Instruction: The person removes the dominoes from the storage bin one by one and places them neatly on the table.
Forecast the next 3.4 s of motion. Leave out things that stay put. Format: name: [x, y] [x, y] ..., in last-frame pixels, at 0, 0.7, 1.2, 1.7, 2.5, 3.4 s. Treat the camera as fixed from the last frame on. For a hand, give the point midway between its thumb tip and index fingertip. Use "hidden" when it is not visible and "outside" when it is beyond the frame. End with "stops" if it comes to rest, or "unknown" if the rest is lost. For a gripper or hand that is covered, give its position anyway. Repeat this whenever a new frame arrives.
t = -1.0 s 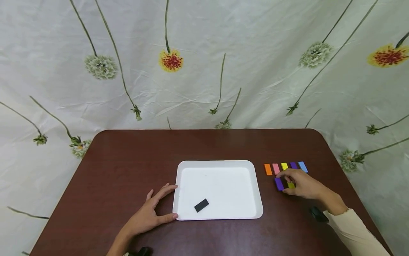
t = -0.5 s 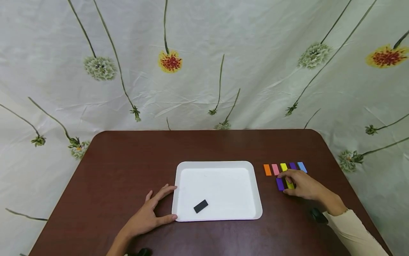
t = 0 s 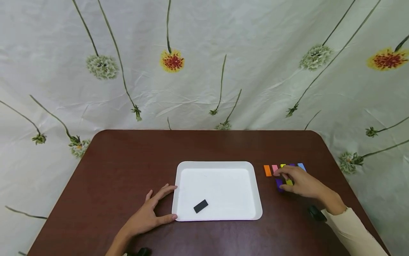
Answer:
black domino: [201, 206] [201, 206] [201, 206] [201, 206] [214, 194] [271, 183]
right hand: [268, 182] [215, 183] [195, 197] [193, 203] [209, 191] [264, 183]

